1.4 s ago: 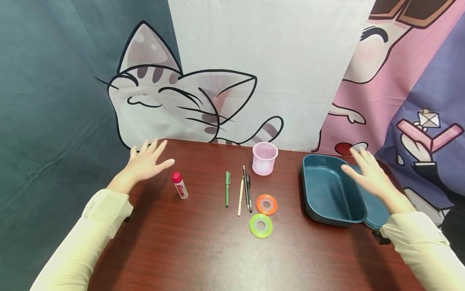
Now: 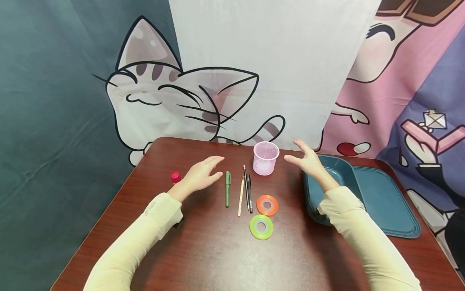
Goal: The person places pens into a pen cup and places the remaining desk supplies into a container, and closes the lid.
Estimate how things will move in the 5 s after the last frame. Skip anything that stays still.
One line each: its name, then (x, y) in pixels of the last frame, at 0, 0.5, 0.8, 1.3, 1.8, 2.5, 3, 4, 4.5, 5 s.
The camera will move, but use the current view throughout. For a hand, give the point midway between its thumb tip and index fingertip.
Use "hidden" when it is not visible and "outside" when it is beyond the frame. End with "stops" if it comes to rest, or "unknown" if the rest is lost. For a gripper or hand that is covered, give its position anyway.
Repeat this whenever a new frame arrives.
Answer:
left hand: (221, 166) (227, 171) (225, 172) (225, 173) (227, 173) (227, 171) (229, 172) (226, 175) (226, 176) (225, 171)
right hand: (290, 148) (278, 148) (272, 150) (270, 151) (270, 152) (270, 155) (269, 157) stops

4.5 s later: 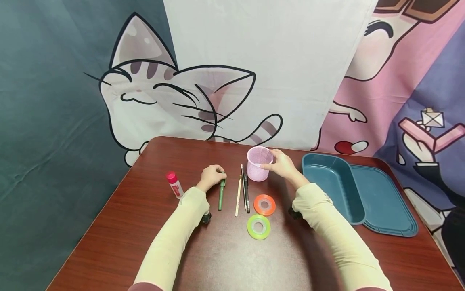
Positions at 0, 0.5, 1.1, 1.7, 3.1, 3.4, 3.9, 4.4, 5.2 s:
green pen: (222, 192) (221, 189) (232, 171) (241, 151) (249, 151) (252, 155) (255, 158) stops
left hand: (223, 176) (222, 171) (230, 151) (232, 132) (237, 138) (241, 141) (247, 147) (249, 149) (245, 147)

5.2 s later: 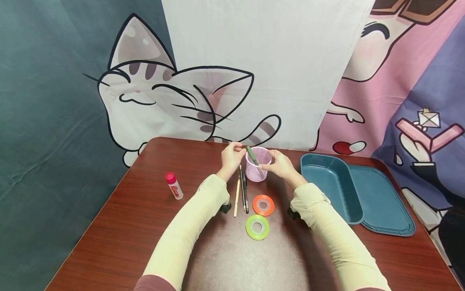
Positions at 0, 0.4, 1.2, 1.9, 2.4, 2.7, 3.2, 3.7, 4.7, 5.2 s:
light wooden pencil: (237, 198) (237, 198) (237, 198) (237, 198) (234, 199) (234, 199) (232, 199) (231, 188) (243, 157) (245, 147)
left hand: (243, 148) (238, 153) (238, 170) (239, 178) (238, 180) (237, 182) (235, 179) (232, 167) (234, 136) (230, 127)

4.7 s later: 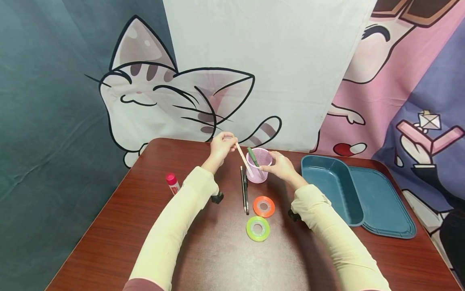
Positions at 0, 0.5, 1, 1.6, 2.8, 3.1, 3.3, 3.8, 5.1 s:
light wooden pencil: (243, 158) (246, 148) (249, 151) (251, 155) (253, 161) stops
left hand: (235, 137) (231, 128) (235, 130) (241, 136) (244, 147) (244, 148) (243, 147) (241, 155) (242, 170)

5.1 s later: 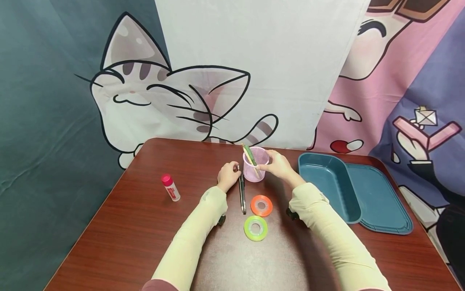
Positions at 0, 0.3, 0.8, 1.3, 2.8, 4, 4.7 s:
black pencil with eraser: (240, 188) (240, 188) (236, 190) (237, 191) (229, 173) (234, 144) (236, 141)
left hand: (239, 169) (239, 169) (236, 171) (233, 173) (223, 155) (216, 127) (222, 126)

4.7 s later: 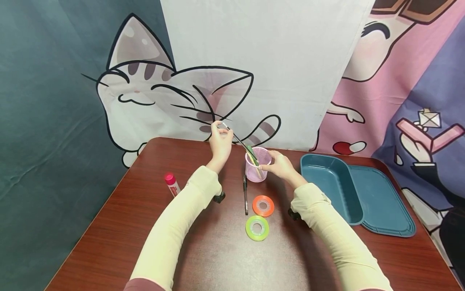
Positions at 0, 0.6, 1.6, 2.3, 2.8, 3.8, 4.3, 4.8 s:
black pencil with eraser: (239, 141) (247, 151) (250, 157) stops
left hand: (225, 126) (234, 132) (242, 141) (238, 143) (236, 148) (240, 166) (243, 172) (245, 178)

